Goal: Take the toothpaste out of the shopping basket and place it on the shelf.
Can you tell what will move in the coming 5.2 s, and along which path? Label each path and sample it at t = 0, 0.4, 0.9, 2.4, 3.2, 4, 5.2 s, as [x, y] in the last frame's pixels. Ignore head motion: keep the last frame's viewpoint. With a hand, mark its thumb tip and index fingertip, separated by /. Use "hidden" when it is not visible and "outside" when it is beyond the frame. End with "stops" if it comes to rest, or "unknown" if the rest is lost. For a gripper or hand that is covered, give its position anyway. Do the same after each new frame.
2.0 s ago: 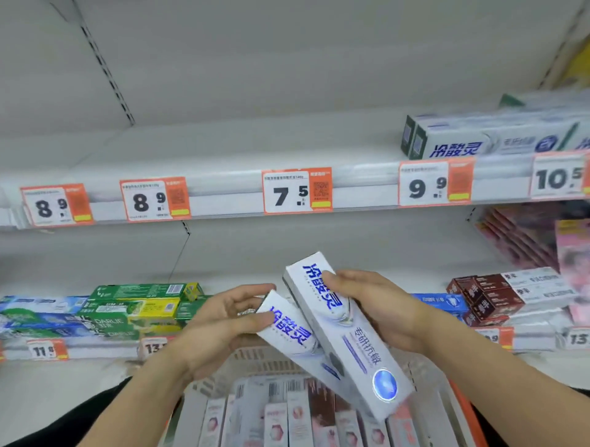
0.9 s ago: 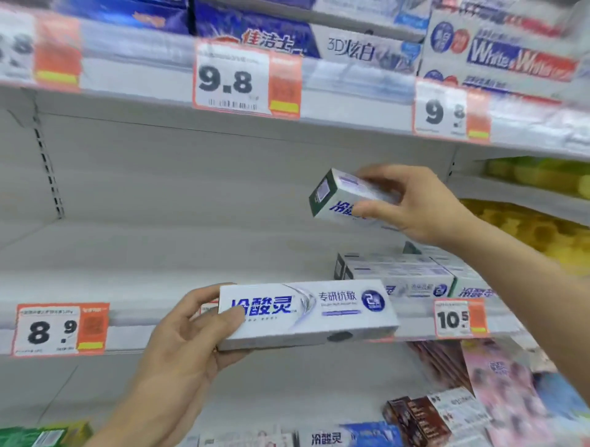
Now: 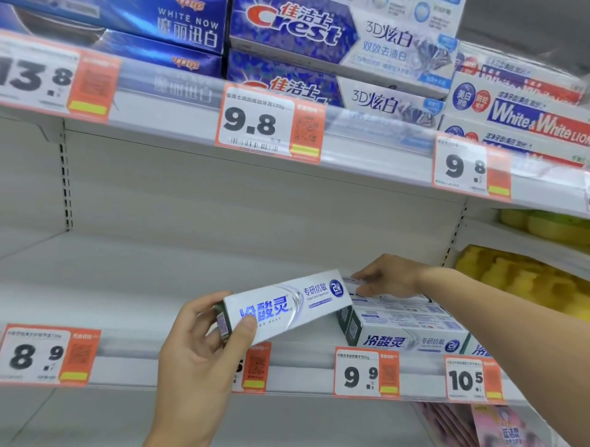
white and blue Lengsuanling toothpaste box: [286, 307] [342, 252] [372, 280] [389, 286] stops
left hand: [252, 326]/[236, 300] [317, 250]/[312, 227] [376, 307]/[349, 287] [424, 305]/[392, 280] [431, 310]/[398, 281] [450, 311]/[420, 279] outside
right hand: [355, 290]/[353, 281] [365, 255]/[355, 241] [385, 282]/[381, 269] [447, 300]/[437, 287] [447, 301]/[439, 287] [465, 304]/[454, 280] outside

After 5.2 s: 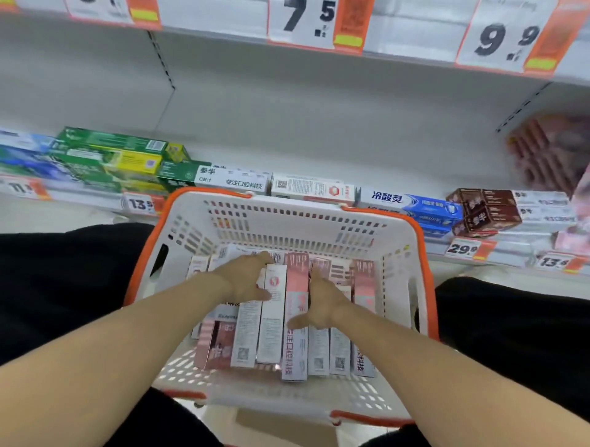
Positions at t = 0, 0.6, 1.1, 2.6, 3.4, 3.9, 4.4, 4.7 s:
red and white SP-1 toothpaste box: [296, 318] [310, 306] [315, 279] [296, 297] [290, 242] outside [193, 24] outside
red and white SP-1 toothpaste box: [364, 318] [364, 318] [364, 318] [367, 300] [341, 249] outside outside outside
small pink and white toothpaste box: [273, 313] [276, 328] [290, 333] stops
left hand: [269, 296]/[270, 269] [280, 294]/[287, 271] [310, 248]/[288, 233] [317, 253]/[312, 246] [332, 201]/[328, 188] outside outside outside
right hand: [280, 328]/[307, 273] [297, 295]/[314, 280] [317, 274]/[317, 251] [371, 266]/[370, 233] [341, 150]/[340, 136] outside outside outside

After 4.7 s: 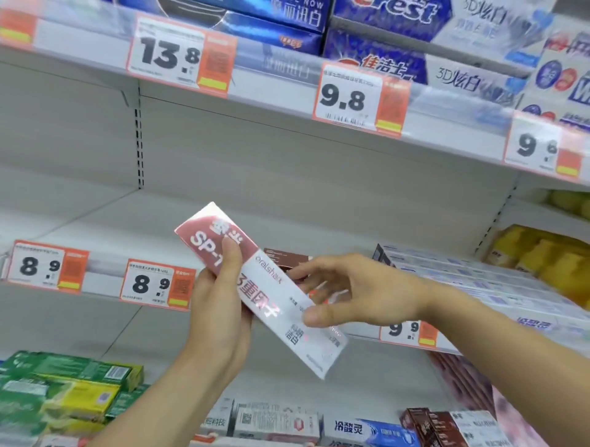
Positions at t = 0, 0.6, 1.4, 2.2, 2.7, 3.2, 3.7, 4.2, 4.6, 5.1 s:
red and white SP-1 toothpaste box: [261, 288] [314, 224] [325, 255] [334, 260] stops
left hand: [236, 240]/[257, 253] [288, 258]/[240, 219] [300, 269]/[285, 248] [260, 445]/[264, 443] outside outside outside outside outside outside
right hand: [306, 315]/[291, 280] [345, 239]/[335, 213] [355, 301]/[338, 253] outside outside outside outside outside outside outside

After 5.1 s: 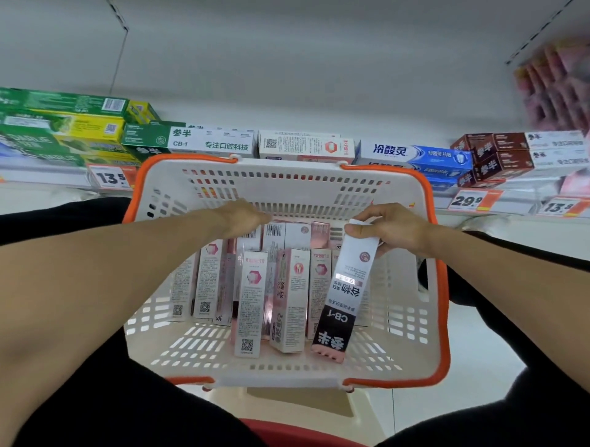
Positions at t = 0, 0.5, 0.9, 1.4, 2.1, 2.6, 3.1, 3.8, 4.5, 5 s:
rose and white CB-1 toothpaste box: [346, 290] [334, 275] [337, 237] [345, 184] [309, 236] [296, 287] [300, 268] [307, 157] hidden outside
rose and white CB-1 toothpaste box: [247, 241] [241, 245] [252, 197] [189, 259] [211, 285] [188, 310] [186, 311] [135, 202] outside outside
left hand: [272, 213]/[255, 221] [257, 225]/[254, 198] [246, 157]/[243, 100] [289, 131]/[290, 154] [277, 201]/[261, 214] [277, 260]/[257, 255] [276, 260]/[259, 253] [216, 59]/[203, 94] unknown
right hand: [346, 229]/[351, 229] [328, 224]/[332, 207] [349, 173]/[354, 146] [426, 74]/[394, 92] [352, 250]/[340, 213] [316, 276]/[334, 283] [335, 282]/[336, 246] [347, 192]/[336, 145] unknown

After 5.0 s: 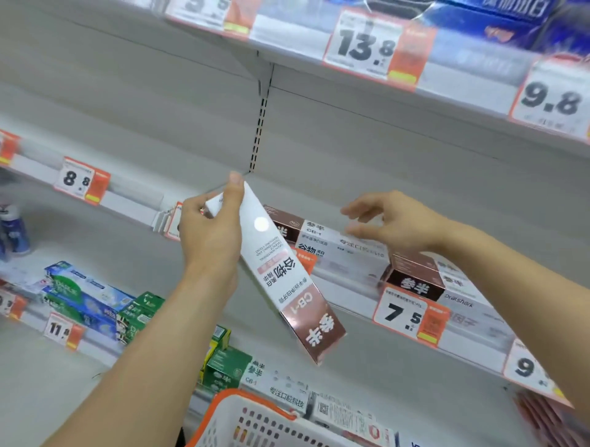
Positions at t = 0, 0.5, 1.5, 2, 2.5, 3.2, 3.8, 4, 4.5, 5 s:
rose and white CB-1 toothpaste box: [277, 269] [335, 252] [373, 262] [363, 252] [338, 173] [323, 222] stops
left hand: [234, 171]/[230, 192] [265, 183]/[275, 205] [317, 243]/[332, 269] [389, 300]/[369, 276] [282, 216]/[253, 194] [279, 207]/[248, 194] [297, 229]/[260, 197] [295, 230]/[263, 193] outside outside
right hand: [345, 230]/[341, 214] [369, 256]/[366, 244] [462, 267]/[448, 223] [366, 240]/[358, 227] [346, 194]/[340, 154] [329, 228]/[319, 213] [345, 265]/[342, 225] [347, 274]/[343, 243] outside outside

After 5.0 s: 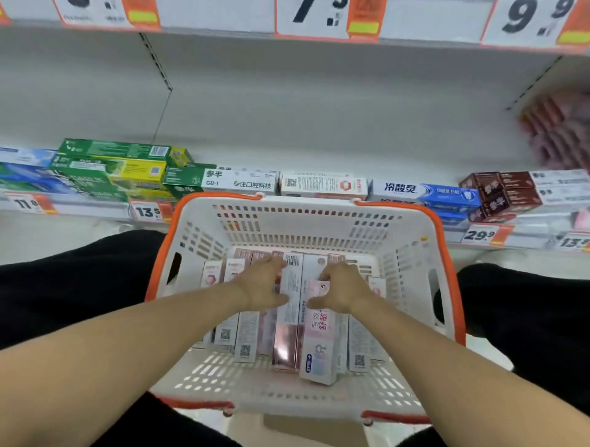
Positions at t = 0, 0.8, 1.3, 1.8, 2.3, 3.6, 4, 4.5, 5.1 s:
small pink and white toothpaste box: [320, 332] [369, 292] [333, 311] [327, 235] [338, 244] [251, 294] [179, 190] outside outside
small pink and white toothpaste box: hidden [269, 316] [270, 307] [250, 269] [247, 237] [217, 253] [185, 139] outside outside
left hand: [289, 297]/[286, 262] [296, 283]/[289, 248] [269, 293]/[267, 277] [221, 251]/[240, 224] [278, 179]/[276, 200] [279, 239]/[277, 187] [119, 150]/[139, 119] outside outside
right hand: [304, 306]/[319, 278] [378, 277]/[374, 251] [335, 286]/[332, 261] [351, 221]/[346, 209] [361, 216]/[347, 197] [267, 215]/[263, 196] [257, 127]/[258, 117] outside outside

